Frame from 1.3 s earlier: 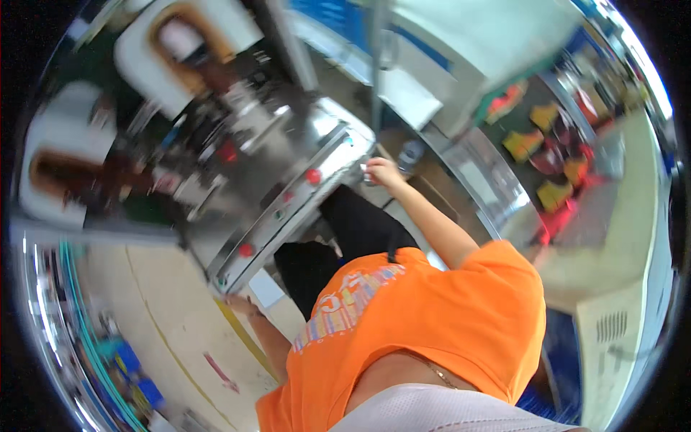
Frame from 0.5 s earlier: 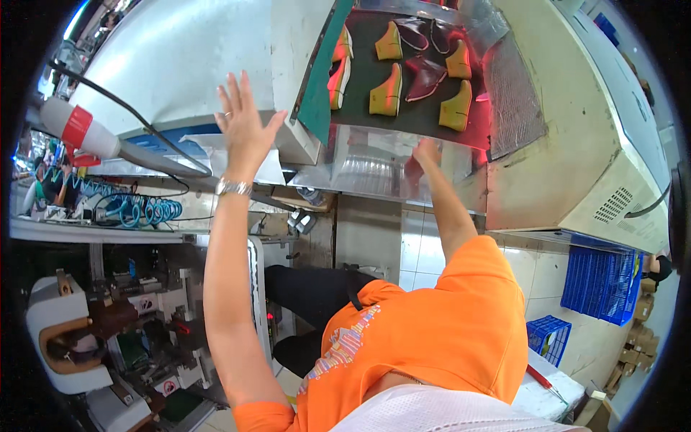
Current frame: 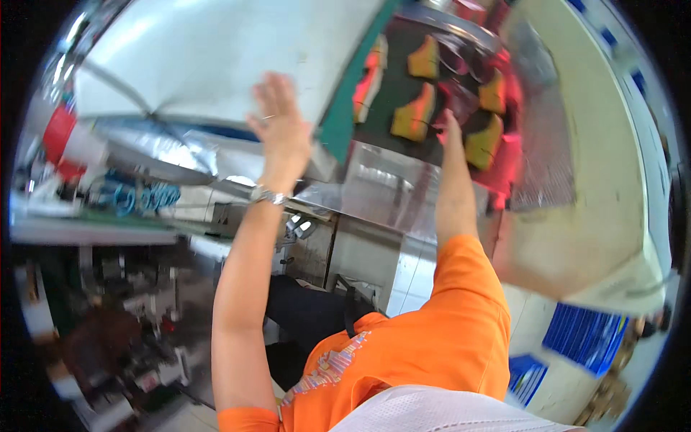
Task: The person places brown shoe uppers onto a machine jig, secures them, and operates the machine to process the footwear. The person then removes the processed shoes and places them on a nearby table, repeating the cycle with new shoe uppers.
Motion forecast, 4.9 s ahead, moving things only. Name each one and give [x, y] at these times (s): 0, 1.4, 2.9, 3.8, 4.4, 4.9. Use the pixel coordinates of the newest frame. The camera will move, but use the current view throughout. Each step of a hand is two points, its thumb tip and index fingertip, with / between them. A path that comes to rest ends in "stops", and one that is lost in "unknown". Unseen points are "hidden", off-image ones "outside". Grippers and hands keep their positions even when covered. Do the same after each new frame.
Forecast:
brown leather shoe upper: [99, 340] [91, 326] [390, 49] stops
brown leather shoe upper: [458, 103] [187, 354] [203, 327] stops
brown leather shoe upper: [452, 57] [452, 57] [452, 57] [452, 57] [452, 57] [459, 44]
left hand: [308, 122]/[283, 77] [213, 361]/[194, 358] [250, 361]/[248, 350] [262, 238]/[248, 217] [292, 135]/[259, 94] [302, 152]/[277, 107]
right hand: [445, 109]/[442, 108] [84, 368]/[77, 373] [390, 113]/[391, 112] [388, 195]/[391, 182] [449, 81]/[454, 73] [468, 49]/[468, 41]

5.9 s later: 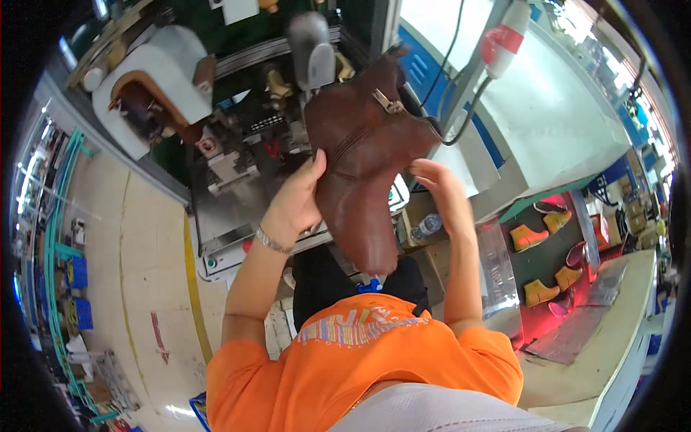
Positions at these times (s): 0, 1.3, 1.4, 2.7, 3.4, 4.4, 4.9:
brown leather shoe upper: [157, 117] [157, 117] [157, 117] [157, 117] [157, 117] [133, 113] [167, 95]
brown leather shoe upper: [362, 162] [317, 78] [319, 75] [315, 58] [306, 47] stops
left hand: [321, 150]/[350, 150] [285, 73]/[277, 63] [297, 85]/[289, 66] [337, 147]/[338, 113] [181, 156]/[167, 148] [149, 151]/[136, 141] [170, 124]/[168, 111]
right hand: [437, 169]/[420, 165] [346, 82]/[329, 82] [347, 91]/[327, 93] [333, 95]/[321, 95] [399, 198]/[413, 180] [344, 164]/[347, 148] [218, 127]/[216, 132]

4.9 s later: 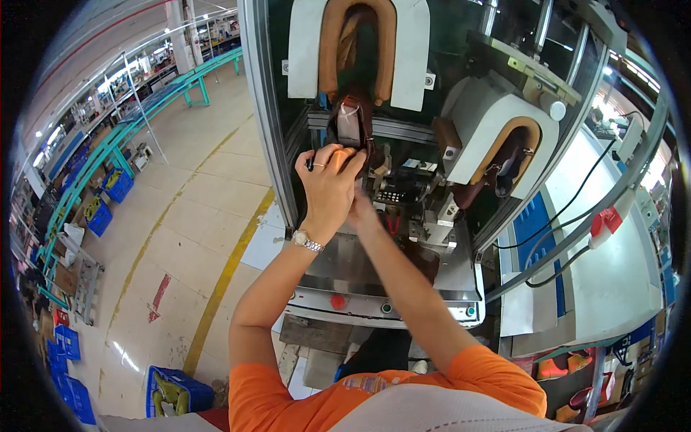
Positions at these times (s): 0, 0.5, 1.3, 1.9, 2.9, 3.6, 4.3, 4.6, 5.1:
brown leather shoe upper: [352, 127] [355, 126] [346, 142] stops
left hand: [362, 166]/[368, 153] [352, 177]/[357, 161] [302, 207]/[298, 188] [281, 293]/[265, 280] [271, 286]/[268, 279] [263, 273]/[257, 269] [262, 277]/[255, 274] stops
right hand: [361, 180]/[358, 182] [365, 178]/[365, 184] [379, 205]/[376, 203] [438, 275]/[437, 271] [426, 263]/[423, 266] [440, 289]/[441, 282] stops

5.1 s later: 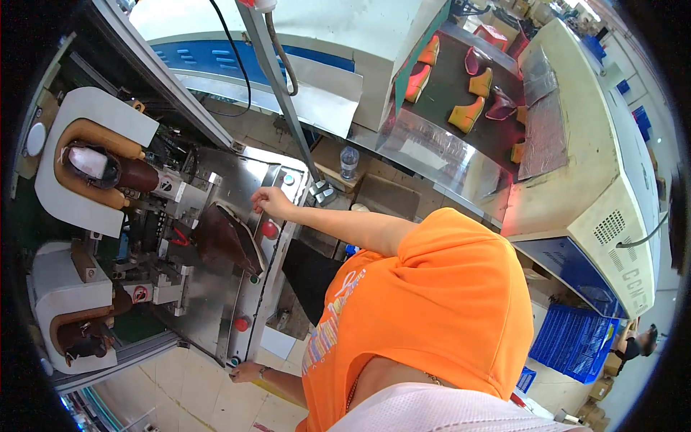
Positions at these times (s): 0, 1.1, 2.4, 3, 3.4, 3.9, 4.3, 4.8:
brown leather shoe upper: [110, 170] [110, 170] [110, 170] [107, 160] [148, 227] [358, 166] [364, 186] [438, 78]
left hand: [230, 373]/[229, 374] [236, 367]/[233, 370] [260, 322]/[234, 334] [219, 288]/[199, 288] [177, 197]/[123, 222] [355, 161]/[368, 158] [371, 161]/[379, 174] [360, 171]/[355, 173]
right hand: [261, 203]/[254, 202] [266, 194]/[261, 191] [120, 130]/[115, 120] [79, 141]/[71, 139] [67, 237]/[54, 229] [411, 165]/[412, 146] [397, 171]/[397, 161] [459, 56]/[461, 63]

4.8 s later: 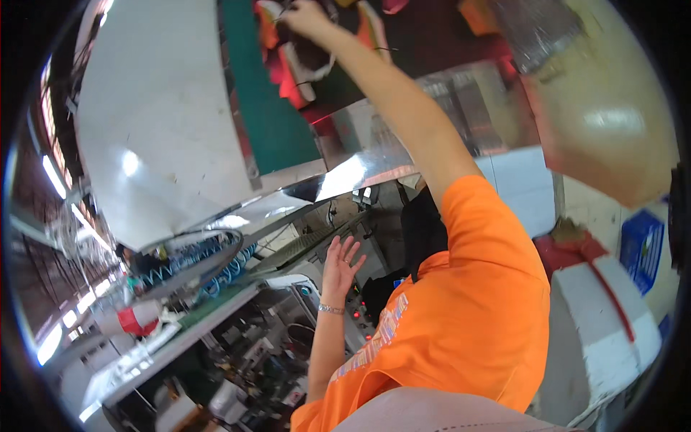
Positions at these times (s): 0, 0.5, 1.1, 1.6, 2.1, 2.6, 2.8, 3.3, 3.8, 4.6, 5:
brown leather shoe upper: outside outside outside outside [274, 199] [320, 77] [312, 76] [312, 89] hidden hidden hidden
brown leather shoe upper: [308, 49] [297, 18] stops
brown leather shoe upper: outside outside outside outside outside outside outside outside outside outside [224, 6]
left hand: [341, 253]/[344, 244] [290, 420]/[287, 422] outside outside [275, 380]/[251, 386] [233, 237]/[208, 232] [232, 213]/[207, 209] [253, 203]/[213, 204] [244, 213]/[207, 210] [259, 224]/[226, 231] [247, 197]/[215, 198]
right hand: [271, 31]/[290, 20] [280, 163]/[274, 152] [301, 348]/[297, 356] [324, 416]/[295, 427] [293, 299]/[286, 260] [309, 81]/[312, 65] [285, 72]/[295, 53] [321, 107]/[306, 84] [308, 68]/[300, 65] outside outside

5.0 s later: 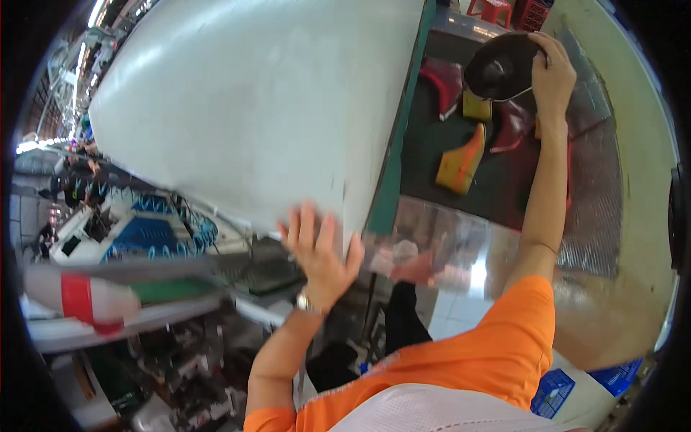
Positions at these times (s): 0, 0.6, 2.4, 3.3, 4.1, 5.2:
brown leather shoe upper: [503, 67] outside [156, 415] [156, 401] stops
left hand: [355, 238]/[330, 215] [208, 408]/[220, 417] outside [225, 422]/[195, 425] [231, 420]/[200, 425] [220, 420]/[196, 424]
right hand: [543, 53]/[535, 35] outside [188, 356]/[190, 364] [183, 344]/[184, 351] stops

